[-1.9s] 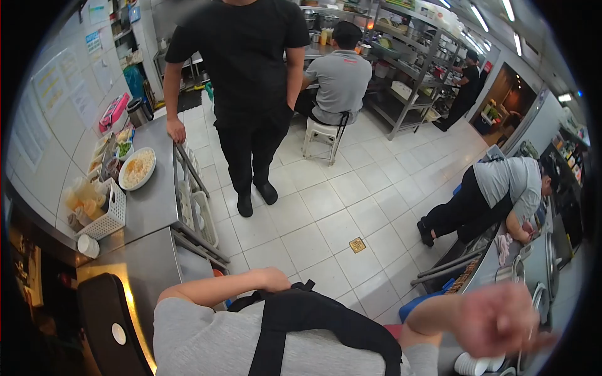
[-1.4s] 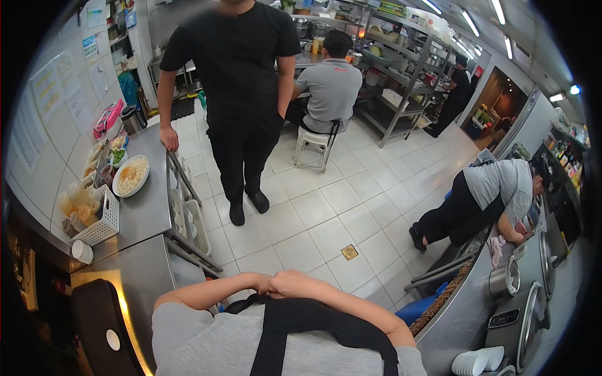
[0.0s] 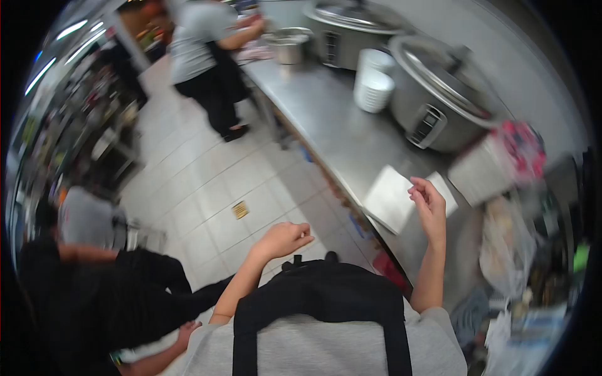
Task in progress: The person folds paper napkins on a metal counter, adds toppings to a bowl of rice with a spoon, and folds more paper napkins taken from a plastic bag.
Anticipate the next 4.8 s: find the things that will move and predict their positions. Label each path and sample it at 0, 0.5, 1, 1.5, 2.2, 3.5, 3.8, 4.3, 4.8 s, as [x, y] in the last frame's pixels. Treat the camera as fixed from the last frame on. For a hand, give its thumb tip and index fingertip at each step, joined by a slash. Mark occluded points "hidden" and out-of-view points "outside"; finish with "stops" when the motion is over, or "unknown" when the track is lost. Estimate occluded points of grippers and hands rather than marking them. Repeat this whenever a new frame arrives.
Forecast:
small stack of folded white napkins: [443, 193] [443, 192] [436, 195] [439, 194] [468, 190] [477, 204] [507, 180] [511, 162] [510, 163]
left hand: [311, 236]/[303, 235] [392, 230]/[397, 216] [398, 220]/[403, 200] [422, 187]/[413, 172] [467, 176]/[468, 174] [468, 205]/[480, 194] [507, 177]/[513, 179] [517, 156]/[521, 152] [514, 169]/[519, 169]
right hand: [416, 190]/[414, 179] [444, 215]/[446, 210] [433, 194]/[441, 183] [438, 194]/[443, 175] [466, 199]/[469, 195] [474, 216]/[481, 212] [525, 188]/[527, 192] [522, 177]/[528, 173] [527, 181]/[534, 176]

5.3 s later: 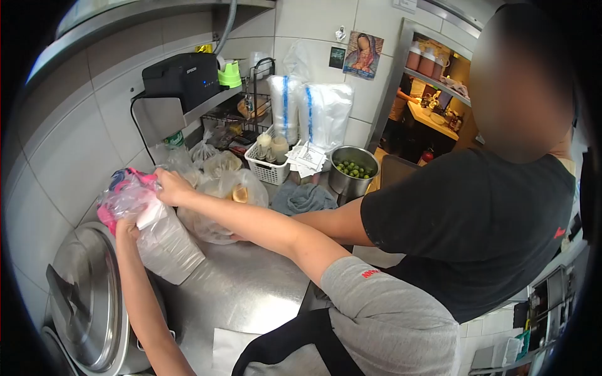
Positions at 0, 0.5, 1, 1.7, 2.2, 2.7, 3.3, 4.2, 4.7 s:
left hand: [143, 200]/[141, 194] [156, 212]/[153, 205] [161, 216]/[162, 208] [163, 206]/[160, 201] [158, 207]/[157, 209] [155, 204]/[148, 204] [149, 202]/[150, 204] [162, 213]/[155, 205] [155, 222]/[152, 211]
right hand: [160, 190]/[159, 172] [155, 187]/[152, 168] [150, 197]/[143, 192] [159, 205]/[154, 208] [171, 187]/[168, 200] [241, 217]/[236, 217] [165, 187]/[163, 195] [167, 181]/[165, 195] [152, 208]/[151, 187]

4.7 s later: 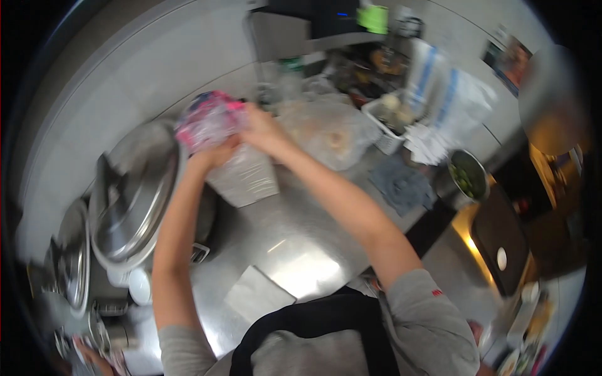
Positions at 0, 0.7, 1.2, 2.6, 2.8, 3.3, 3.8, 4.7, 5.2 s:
left hand: [238, 141]/[240, 128] [244, 151]/[242, 136] [232, 135]/[228, 131] [227, 152]/[225, 150] [233, 135]/[234, 130] [240, 126]/[239, 123] [263, 132]/[263, 122] [261, 135]/[261, 124] [257, 128]/[256, 114]
right hand: [239, 128]/[246, 105] [250, 117]/[256, 91] [251, 142]/[251, 137] [241, 154]/[241, 152] [231, 153]/[227, 149] [240, 127]/[258, 92] [241, 104]/[244, 99] [242, 122]/[255, 117] [264, 102]/[264, 85]

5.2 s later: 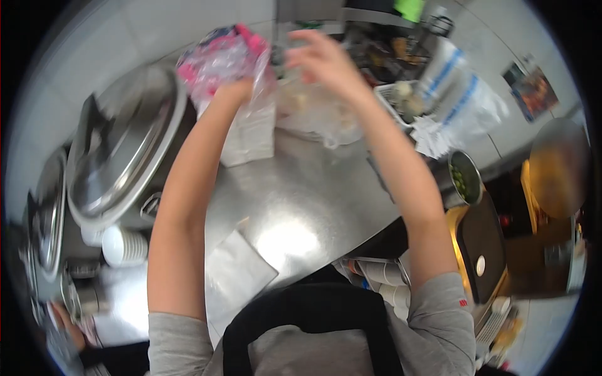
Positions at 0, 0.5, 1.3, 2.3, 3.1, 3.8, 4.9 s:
clear and pink plastic bag of napkins: [235, 96] [230, 113] stops
left hand: [266, 84]/[268, 70] [197, 270]/[184, 254] [303, 345]/[291, 346] [279, 298]/[262, 294] [288, 288]/[265, 284] [277, 286]/[263, 282] [287, 295]/[277, 295]
right hand: [291, 54]/[291, 38] [279, 221]/[272, 213] [265, 284]/[234, 281] [279, 271]/[268, 272] [228, 333]/[200, 324] [265, 298]/[256, 301] [283, 270]/[276, 270]

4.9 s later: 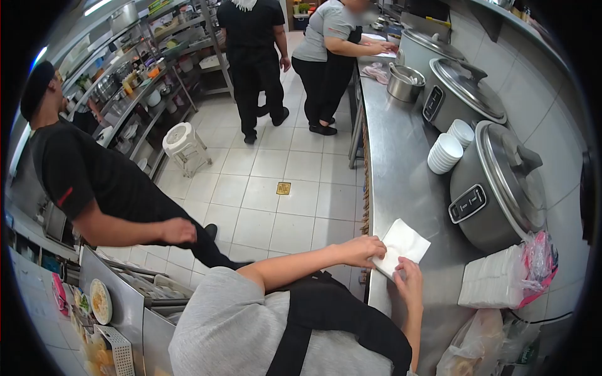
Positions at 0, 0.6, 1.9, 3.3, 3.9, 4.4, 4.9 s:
white paper napkin: [402, 248] [402, 250] [402, 249] [401, 254] [441, 259] [437, 270] [437, 270]
left hand: [373, 263]/[379, 256] [380, 252]/[383, 250] [390, 242]/[393, 228] [383, 266]/[399, 246] [377, 265]/[386, 255] [379, 251]/[382, 247] [381, 247]/[383, 240]
right hand: [396, 272]/[400, 267] [413, 278]/[415, 270] [417, 254]/[416, 256] [397, 267]/[414, 250] [442, 277]/[449, 262] [408, 272]/[411, 256] [404, 257]/[405, 253]

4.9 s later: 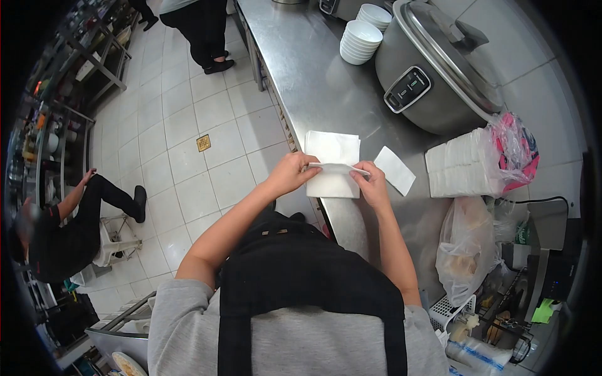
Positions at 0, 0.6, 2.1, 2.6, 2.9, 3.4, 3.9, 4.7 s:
white paper napkin: [333, 162] [333, 153] [334, 152] [396, 168] [395, 168] [396, 165] [392, 164] [398, 173]
left hand: [320, 171]/[320, 161] [318, 150]/[308, 119] [304, 178]/[304, 151] [296, 186]/[295, 165] [298, 184]/[298, 164] [301, 182]/[297, 161] [316, 179]/[299, 151] [311, 192]/[299, 159]
right hand: [352, 171]/[352, 165] [352, 142]/[356, 147] [348, 160]/[345, 145] [400, 181]/[401, 167] [402, 178]/[405, 164] [402, 175]/[408, 161] [389, 177]/[396, 165] [370, 156]/[376, 141]

